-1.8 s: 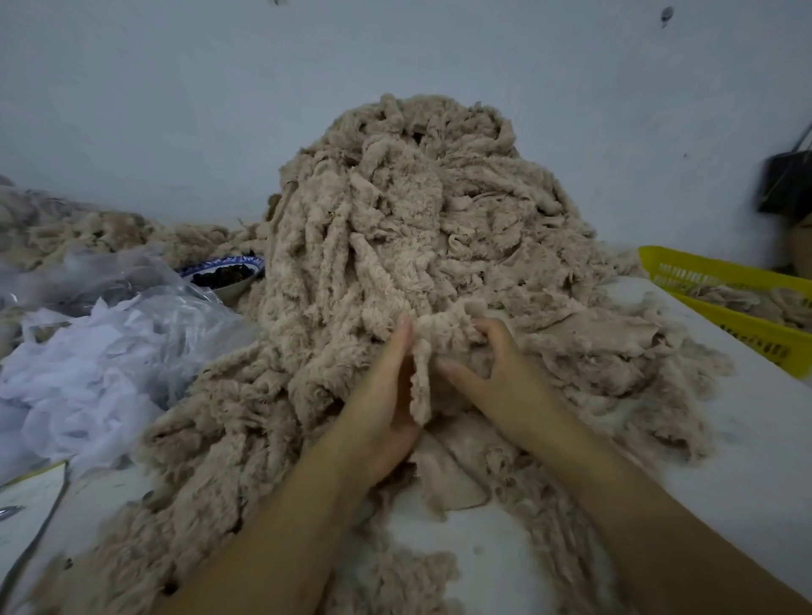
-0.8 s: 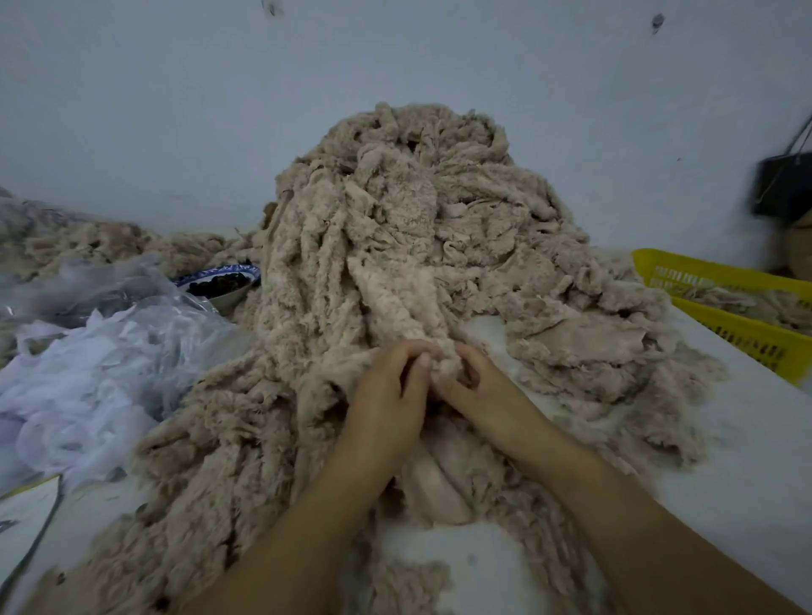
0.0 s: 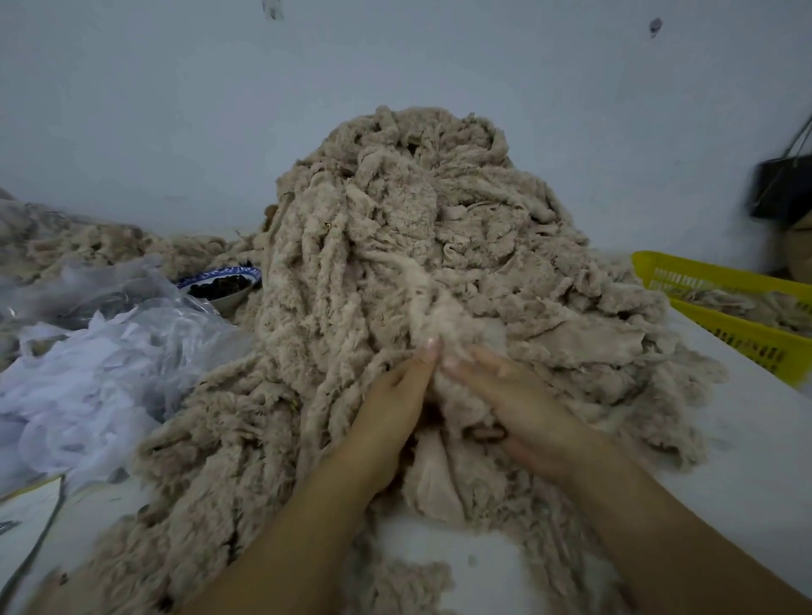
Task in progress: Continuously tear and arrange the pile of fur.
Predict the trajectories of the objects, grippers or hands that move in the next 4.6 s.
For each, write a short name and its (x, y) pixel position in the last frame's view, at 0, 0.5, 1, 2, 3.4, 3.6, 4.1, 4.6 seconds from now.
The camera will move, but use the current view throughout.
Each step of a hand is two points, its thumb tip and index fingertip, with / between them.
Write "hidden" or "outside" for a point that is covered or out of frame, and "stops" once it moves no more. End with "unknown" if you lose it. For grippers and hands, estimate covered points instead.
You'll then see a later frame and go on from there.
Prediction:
beige fur piece: (459, 374) (453, 389) (474, 414) (478, 430) (416, 363) (451, 378) (384, 372) (377, 388)
left hand: (436, 331)/(461, 357) (425, 364)/(436, 354) (454, 364)/(473, 375) (466, 379)/(474, 389) (401, 331)/(424, 358) (459, 395)/(453, 408) (346, 314)/(386, 311) (346, 311)/(367, 330)
right hand: (440, 359)/(430, 349) (479, 315)/(458, 350) (485, 328)/(460, 344) (470, 344)/(461, 378) (534, 323)/(525, 327) (539, 318)/(531, 318) (492, 326)/(497, 309) (463, 345)/(464, 383)

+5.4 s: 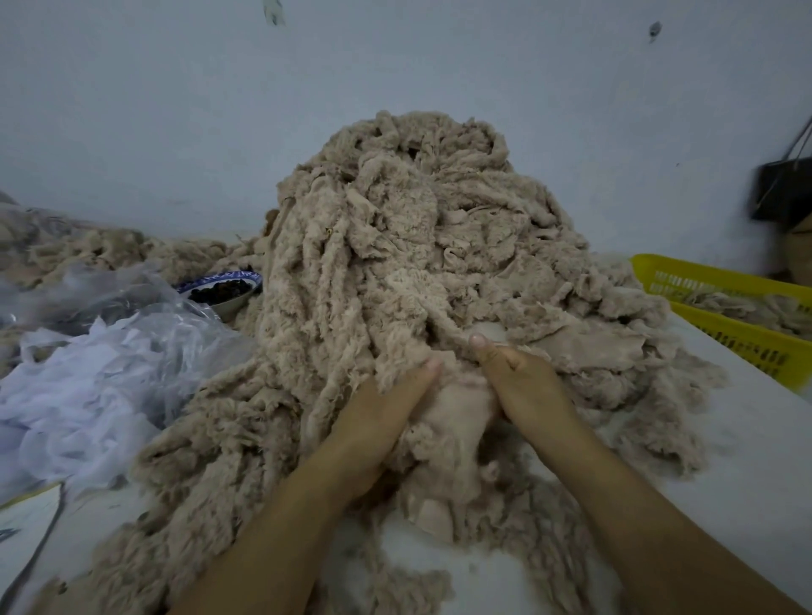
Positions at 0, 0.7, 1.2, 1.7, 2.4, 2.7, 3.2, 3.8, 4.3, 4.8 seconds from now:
beige fur piece: (447, 431) (397, 393) (408, 358) (412, 355) (418, 355) (600, 259) hidden hidden hidden hidden
beige fur piece: hidden hidden hidden hidden hidden hidden (431, 359) (428, 373) (384, 354) (371, 372)
left hand: (443, 357)/(454, 355) (362, 321)/(406, 330) (396, 345)/(414, 345) (444, 358)/(413, 323) (442, 352)/(461, 347) (441, 358)/(458, 350) (434, 364)/(452, 379) (369, 332)/(397, 333) (326, 330)/(360, 310) (334, 314)/(375, 318)
right hand: (475, 332)/(498, 387) (518, 316)/(515, 372) (474, 348)/(466, 344) (492, 327)/(486, 341) (440, 362)/(440, 368) (572, 295)/(545, 308) (412, 408)/(414, 421) (455, 344)/(484, 392) (536, 309)/(517, 314) (533, 305)/(497, 314)

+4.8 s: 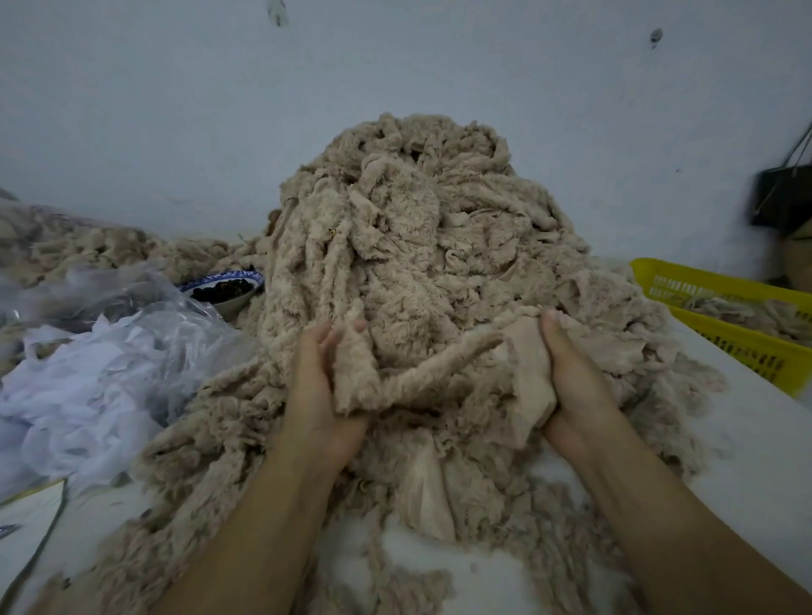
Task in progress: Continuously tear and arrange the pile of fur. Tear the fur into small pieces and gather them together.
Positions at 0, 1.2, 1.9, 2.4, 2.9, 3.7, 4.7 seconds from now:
beige fur piece: (374, 374) (359, 350) (404, 363) (441, 374) hidden hidden hidden
beige fur piece: hidden hidden hidden hidden (466, 435) (404, 381) (417, 390)
left hand: (338, 316)/(379, 320) (330, 318)/(364, 312) unknown

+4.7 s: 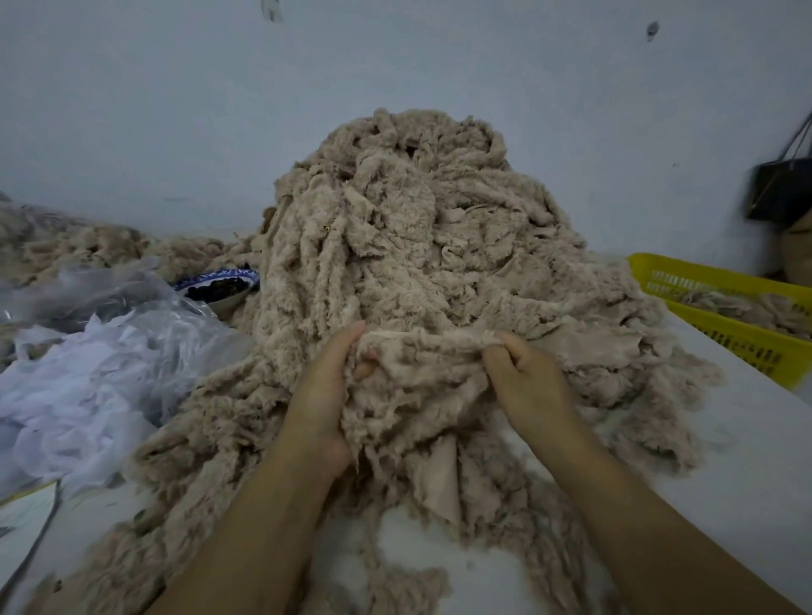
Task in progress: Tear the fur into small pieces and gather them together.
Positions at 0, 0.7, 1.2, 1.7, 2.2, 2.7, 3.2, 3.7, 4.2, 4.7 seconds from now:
beige fur piece: (412, 387) (438, 394) (421, 401) (375, 376) (367, 378) (403, 392) (381, 390) (410, 395) (366, 388) (434, 373)
left hand: (379, 322)/(404, 329) (416, 349)/(426, 353) (410, 343)/(422, 349) (340, 322)/(386, 332) (333, 323)/(382, 332) (374, 348)/(411, 347) (370, 347)/(395, 330) (382, 345)/(368, 366) (331, 324)/(367, 326) (404, 306)/(441, 323)
right hand: (486, 349)/(487, 378) (509, 331)/(492, 326) (433, 361)/(457, 388) (439, 354)/(455, 382) (487, 345)/(492, 377) (455, 362)/(446, 348) (446, 357)/(449, 380) (469, 350)/(466, 361) (428, 371)/(442, 424) (423, 379)/(404, 356)

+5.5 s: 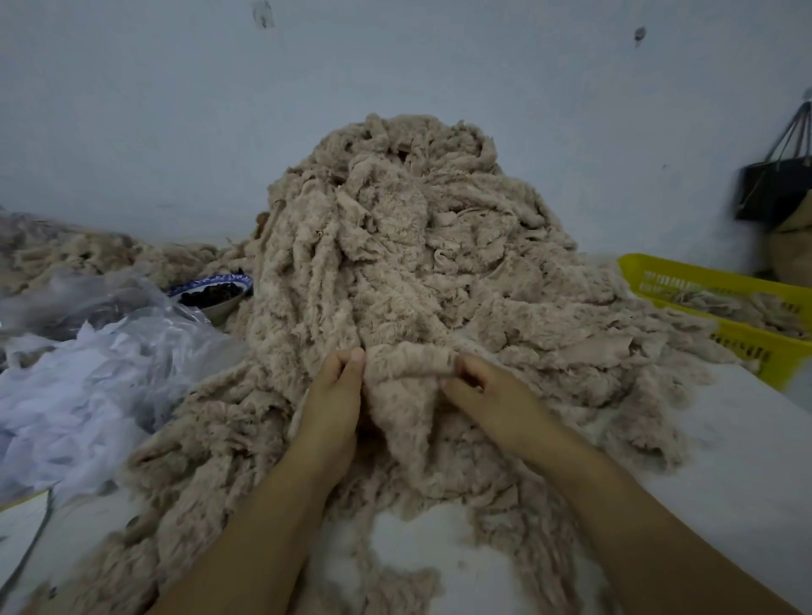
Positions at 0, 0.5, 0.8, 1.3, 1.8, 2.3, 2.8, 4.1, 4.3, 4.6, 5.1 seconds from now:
beige fur piece: (406, 393) (407, 367) (363, 343) (442, 368) (382, 370) (435, 372) hidden hidden hidden hidden hidden
tapered beige fur piece: hidden hidden hidden hidden hidden hidden (423, 385) (417, 375) (423, 362) (430, 363) (438, 378)
long beige fur strip: hidden hidden hidden hidden (338, 319) (338, 319) (343, 322) (348, 301) (357, 298) (357, 300) (366, 304)
left hand: (360, 349)/(376, 363) (377, 344)/(392, 352) (290, 325)/(324, 312) (452, 381)/(448, 374) (352, 323)/(386, 323) (378, 333)/(426, 339) (418, 373)/(426, 378) (403, 372)/(407, 352) (366, 365)/(361, 328) (360, 361)/(393, 351) (382, 383)/(400, 392)
right hand: (436, 377)/(443, 392) (446, 347)/(438, 365) (437, 389)/(441, 402) (472, 359)/(481, 353) (463, 331)/(441, 361) (429, 365)/(425, 350) (424, 397)/(413, 378) (413, 377)/(435, 393) (465, 333)/(496, 389) (496, 345)/(519, 383) (497, 354)/(504, 388)

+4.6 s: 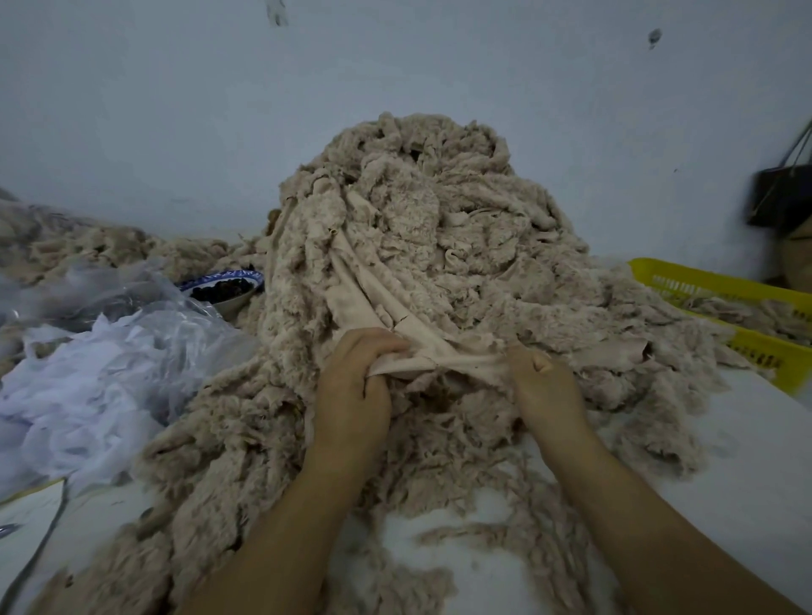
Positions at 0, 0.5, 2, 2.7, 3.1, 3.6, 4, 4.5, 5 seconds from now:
tapered beige fur piece: (444, 363) (452, 378) (473, 412) (419, 401) (441, 395) (437, 420) (457, 362) (458, 383) (449, 376)
long beige fur strip: (374, 298) (383, 302) (395, 295) (361, 305) (336, 311) (342, 303) stops
left hand: (375, 359)/(408, 350) (396, 382)/(413, 391) (404, 340)/(429, 339) (385, 341)/(396, 361) (315, 341)/(322, 371) (422, 346)/(443, 347) (331, 315)/(393, 322) (425, 351)/(443, 353) (405, 340)/(419, 364)
right hand: (510, 346)/(534, 385) (511, 355)/(518, 389) (452, 358)/(430, 381) (391, 412)/(427, 459) (457, 373)/(443, 406) (418, 414)/(431, 445) (464, 355)/(439, 385) (486, 329)/(469, 358) (467, 338)/(463, 369)

